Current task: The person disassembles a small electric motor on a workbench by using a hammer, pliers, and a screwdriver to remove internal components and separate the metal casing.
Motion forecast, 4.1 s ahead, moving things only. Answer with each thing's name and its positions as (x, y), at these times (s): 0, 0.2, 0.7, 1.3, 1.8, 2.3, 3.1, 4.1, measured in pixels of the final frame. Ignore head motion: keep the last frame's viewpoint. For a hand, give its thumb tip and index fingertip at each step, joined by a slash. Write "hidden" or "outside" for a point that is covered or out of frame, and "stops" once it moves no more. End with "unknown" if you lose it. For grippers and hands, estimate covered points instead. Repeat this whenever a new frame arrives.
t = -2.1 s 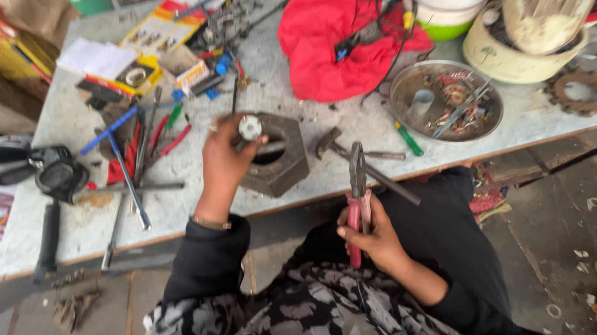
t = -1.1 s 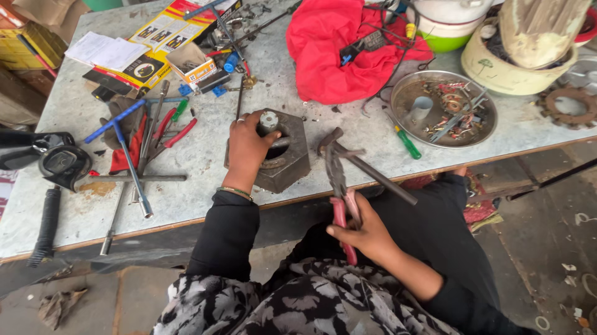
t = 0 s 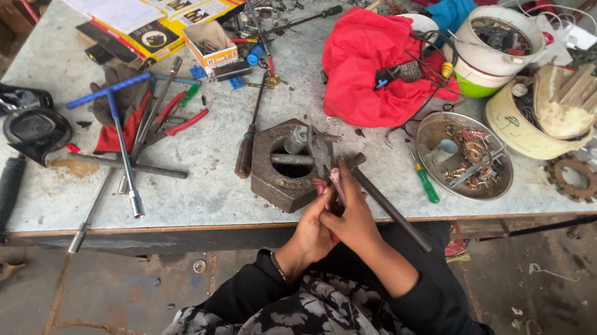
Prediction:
metal claw hammer: (382, 201) (382, 201) (382, 201) (382, 201) (382, 201) hidden hidden (370, 187)
short steel punch: (326, 138) (339, 147) (338, 134) (340, 130) (336, 129) (329, 125) stops
left hand: (326, 190)/(351, 185) (327, 192)/(353, 191) (325, 192)/(342, 181) (334, 194)/(347, 186) (331, 191)/(347, 191) (326, 188)/(347, 193) (332, 190)/(340, 201) (328, 190)/(345, 192)
right hand: (319, 213)/(343, 161) (327, 217)/(349, 164) (360, 186)/(367, 142) (342, 134)/(341, 126) (336, 132)/(334, 125) (328, 131)/(330, 121) (317, 167)/(324, 135) (368, 214)/(373, 187)

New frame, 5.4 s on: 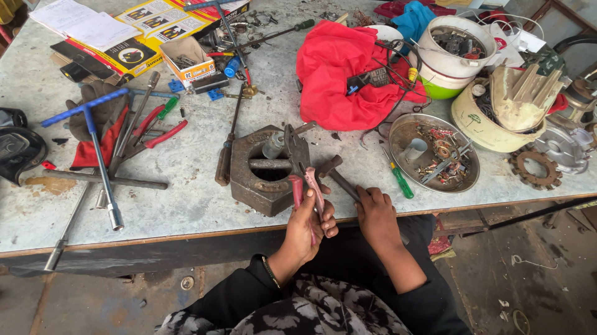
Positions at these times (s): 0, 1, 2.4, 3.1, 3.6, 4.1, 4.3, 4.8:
red-handled combination pliers: (302, 177) (300, 176) (301, 176) (300, 178) (285, 177) (264, 183) (262, 184) (267, 184)
metal claw hammer: (351, 190) (366, 182) (368, 190) (415, 169) (358, 182) (364, 174) stops
short steel punch: (302, 129) (303, 129) (306, 128) (304, 130) (289, 128) (248, 136) (248, 136) (256, 136)
left hand: (309, 190)/(327, 192) (304, 190)/(324, 194) (307, 190)/(325, 195) (308, 192)/(322, 195) (294, 197)/(310, 195) (268, 200)/(289, 198) stops
right hand: (356, 205)/(358, 186) (366, 199)/(361, 189) (361, 215)/(375, 180) (395, 198)/(422, 160) (355, 191)/(355, 162) (287, 156)/(296, 123) (274, 156)/(282, 130) (270, 162)/(285, 136)

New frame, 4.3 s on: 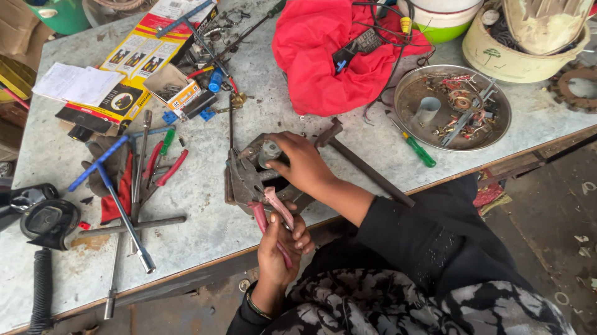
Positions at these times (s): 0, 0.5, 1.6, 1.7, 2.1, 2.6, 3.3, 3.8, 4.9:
red-handled combination pliers: (261, 200) (267, 198) (288, 191) (289, 191) (286, 192) (289, 191) (288, 192) (277, 193) (303, 189)
small cylindrical metal motor: (269, 153) (267, 157) (258, 164) stops
metal claw hammer: (360, 165) (360, 165) (357, 174) (357, 173) (357, 173) (363, 167) (433, 161) (369, 183) (374, 182)
short steel punch: (233, 156) (242, 154) (283, 141) (283, 141) (279, 143) (281, 142) (280, 141) (263, 142) (298, 139)
left hand: (269, 215)/(292, 207) (273, 215)/(296, 209) (296, 207)/(316, 205) (297, 208)/(317, 206) (294, 209)/(315, 208) (295, 208)/(319, 208) (295, 209)/(318, 208) (284, 208)/(308, 204) (308, 203)/(330, 204)
right hand: (270, 165)/(271, 136) (267, 172)/(274, 143) (364, 192)/(365, 167) (366, 187)/(366, 168) (367, 184)/(367, 169) (370, 185)/(366, 167) (370, 206)/(375, 160) (375, 216)/(380, 171) (385, 217)/(388, 173)

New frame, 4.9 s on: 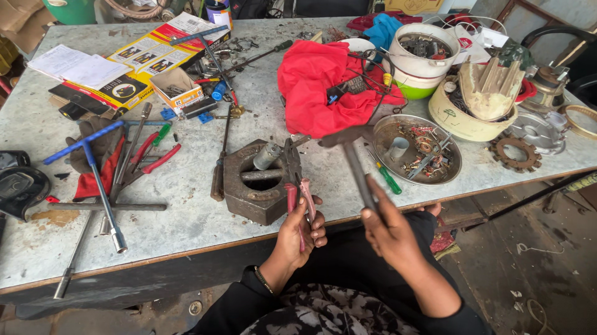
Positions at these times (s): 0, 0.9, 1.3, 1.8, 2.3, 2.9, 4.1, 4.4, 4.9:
red-handled combination pliers: (297, 186) (306, 184) (318, 196) (311, 193) (314, 193) (319, 190) (328, 188) stops
metal claw hammer: (361, 181) (380, 183) (357, 179) (355, 187) (359, 180) stops
short steel punch: (299, 142) (317, 141) (342, 158) (321, 155) (320, 157) (320, 161) (327, 161) stops
left hand: (300, 198)/(318, 204) (314, 195)/(327, 201) (330, 209)/(333, 214) (323, 197)/(331, 204) (324, 197)/(331, 200) (330, 193)/(325, 194) (343, 230)/(327, 187) (346, 234)/(328, 189) (351, 243)/(335, 198)
right hand: (366, 214)/(372, 178) (379, 207)/(385, 175) (367, 197)/(360, 180) (385, 227)/(384, 221) (387, 243)/(384, 232) (396, 252)/(393, 245) stops

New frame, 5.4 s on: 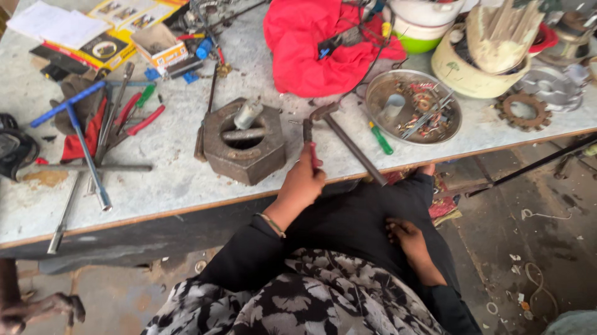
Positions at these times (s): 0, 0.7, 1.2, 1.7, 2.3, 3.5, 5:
red-handled combination pliers: (309, 152) (316, 113) (37, 99) (10, 301) (67, 292) outside hidden
short steel punch: (310, 125) (327, 108) (319, 129) stops
left hand: (320, 174)/(311, 146) (318, 139)/(314, 106) (34, 116)/(20, 96) outside (11, 263)/(27, 251) outside (256, 126)/(249, 106)
right hand: (392, 224)/(387, 219) (397, 221)/(392, 214) (394, 223)/(389, 218) (384, 225)/(380, 219) (389, 228)/(384, 223) (390, 228)/(386, 224) (382, 174)/(379, 162)

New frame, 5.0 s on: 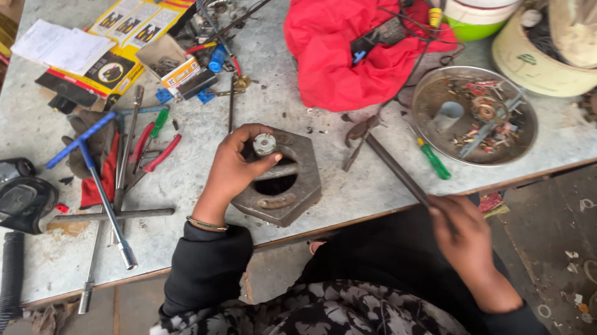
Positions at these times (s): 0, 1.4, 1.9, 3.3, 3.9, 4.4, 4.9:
small cylindrical metal motor: (264, 145) (236, 133) (245, 128) (272, 139) stops
metal claw hammer: (396, 167) hidden (365, 157) (394, 158) (396, 148) (462, 118) (382, 150)
short steel punch: (356, 152) (283, 114) (288, 119) (298, 119) (305, 121) (297, 114) (297, 118)
left hand: (280, 158)/(269, 133) (276, 163)/(270, 127) (277, 148)/(272, 119) (295, 138)/(296, 128) (299, 141)/(296, 130) (293, 137)/(293, 127) (292, 137)/(292, 125)
right hand: (435, 208)/(432, 195) (294, 120)/(303, 104) (296, 125)/(300, 110) (404, 182)/(409, 169) (399, 184)/(403, 156) (435, 160)/(450, 123) (384, 180)/(392, 143)

